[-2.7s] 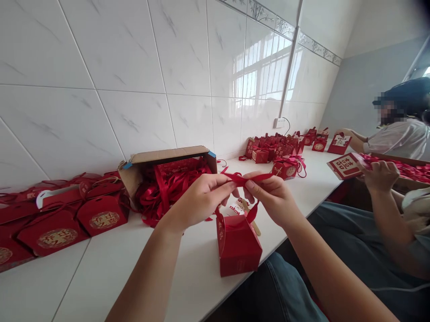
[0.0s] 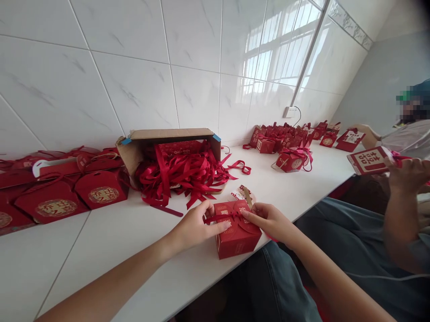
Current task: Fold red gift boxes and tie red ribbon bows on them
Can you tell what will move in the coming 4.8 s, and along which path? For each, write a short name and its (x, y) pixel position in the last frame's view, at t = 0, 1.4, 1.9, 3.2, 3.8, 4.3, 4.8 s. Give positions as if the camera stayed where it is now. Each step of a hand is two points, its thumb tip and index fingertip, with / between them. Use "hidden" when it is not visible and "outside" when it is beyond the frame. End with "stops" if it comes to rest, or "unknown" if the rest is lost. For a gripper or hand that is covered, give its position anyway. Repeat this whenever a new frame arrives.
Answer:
red gift box with gold lettering: (236, 230) (229, 246) (229, 247) (221, 244) (217, 239) (274, 215) (275, 159)
red satin ribbon: (234, 216) (229, 216) (229, 220) (223, 224) (221, 222) (288, 199) (280, 150)
left hand: (230, 223)/(213, 218) (217, 223)/(233, 214) (224, 220)/(233, 221) (210, 208)/(206, 215) (196, 191)/(205, 195) (207, 200)/(210, 204) (212, 207)/(212, 208)
right hand: (242, 212)/(255, 221) (226, 224)/(228, 228) (234, 228)/(239, 232) (248, 241)/(257, 240) (236, 266)/(250, 208) (268, 229)/(290, 206) (264, 206)/(264, 198)

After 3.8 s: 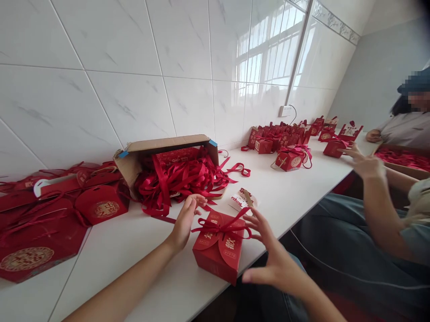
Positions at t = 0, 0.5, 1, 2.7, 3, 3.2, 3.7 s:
red gift box with gold lettering: (219, 247) (276, 218) (272, 160) stops
red satin ribbon: (222, 229) (288, 201) (275, 151) stops
red gift box with cord handles: hidden hidden hidden hidden hidden (188, 238) (232, 225)
left hand: (196, 199)/(205, 203) (207, 207)/(211, 210) (213, 214)/(213, 215) unknown
right hand: (240, 275)/(251, 212) (270, 233)/(291, 207) (266, 209)/(266, 201) (268, 212)/(266, 204) stops

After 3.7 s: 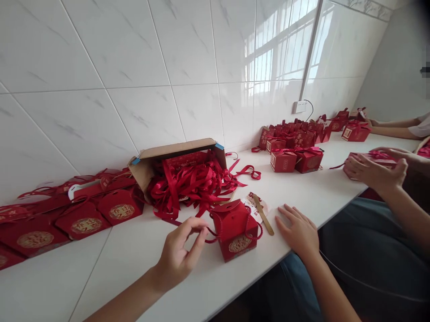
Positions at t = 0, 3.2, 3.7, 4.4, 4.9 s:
red gift box with cord handles: (235, 233) (235, 229) (244, 235) (247, 243) (250, 245)
red satin ribbon: hidden hidden (269, 254) (270, 255) (279, 263)
left hand: (203, 231)/(207, 226) (218, 216)/(216, 203) (231, 229)/(228, 213) (233, 241)/(231, 216) (235, 244)/(234, 218)

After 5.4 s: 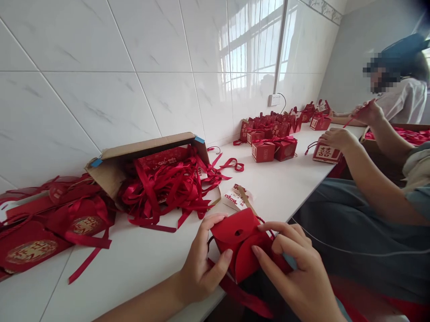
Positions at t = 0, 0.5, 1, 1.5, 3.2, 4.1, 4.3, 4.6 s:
red gift box with cord handles: (241, 244) (241, 243) (241, 244) (241, 242) (249, 246) (255, 263) stops
red satin ribbon: (277, 259) (283, 255) (291, 272) (293, 275) (319, 312) (291, 295) (285, 284) (289, 289)
left hand: (225, 249)/(222, 218) (224, 245)/(223, 216) (225, 247)/(223, 217) (225, 244)/(222, 215) (224, 245)/(224, 235) (241, 285)/(250, 266) (241, 285)/(250, 265) (244, 292)/(254, 274)
right hand: (259, 248)/(278, 266) (267, 253)/(268, 240) (268, 265)/(259, 266) (270, 279)/(263, 266) (360, 256)/(367, 272) (277, 257)/(286, 247) (279, 257)/(290, 254) (283, 259)/(300, 246)

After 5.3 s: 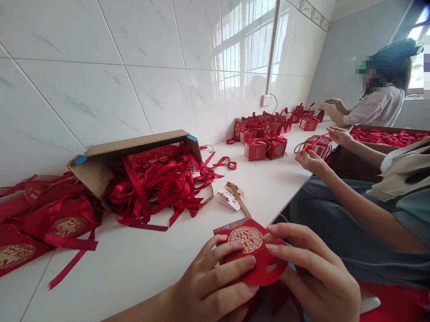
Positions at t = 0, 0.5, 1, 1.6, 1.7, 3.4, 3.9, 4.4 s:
red gift box with cord handles: (251, 257) (251, 257) (251, 258) (249, 255) (249, 254) (224, 233) (222, 231) (226, 250)
red satin ribbon: (272, 273) (270, 269) (275, 276) hidden hidden (219, 248) (239, 211) (240, 202)
left hand: (243, 301)/(253, 292) (242, 301)/(252, 289) (244, 304)/(251, 297) (241, 296)/(249, 284) (241, 293)/(248, 282) unknown
right hand: (277, 259)/(266, 252) (277, 269)/(281, 264) (277, 266)/(259, 257) (268, 272)/(263, 272) (267, 272)/(262, 270) (239, 254)/(245, 254) (269, 212)/(283, 223) (265, 186)/(254, 168)

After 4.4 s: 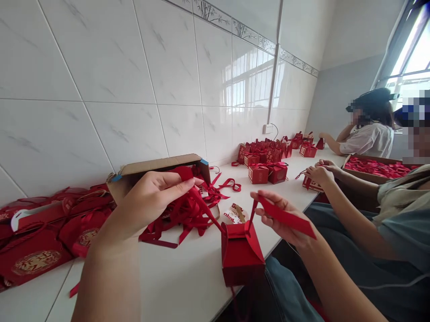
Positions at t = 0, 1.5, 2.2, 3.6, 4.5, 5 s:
red gift box with cord handles: (241, 255) (216, 254) (211, 266) (203, 270) (213, 269) (213, 260)
red satin ribbon: (251, 219) (201, 222) (198, 196) (206, 198) (209, 197) (212, 242)
left hand: (199, 183)/(201, 189) (181, 172)/(181, 171) (199, 175)/(190, 158) (202, 188)/(203, 171) (196, 185)/(191, 176) (136, 269)/(149, 264)
right hand: (269, 208)/(260, 193) (253, 177)/(258, 165) (225, 180)/(222, 168) (220, 194)/(210, 199) (242, 190)/(241, 192) (275, 226)/(274, 228)

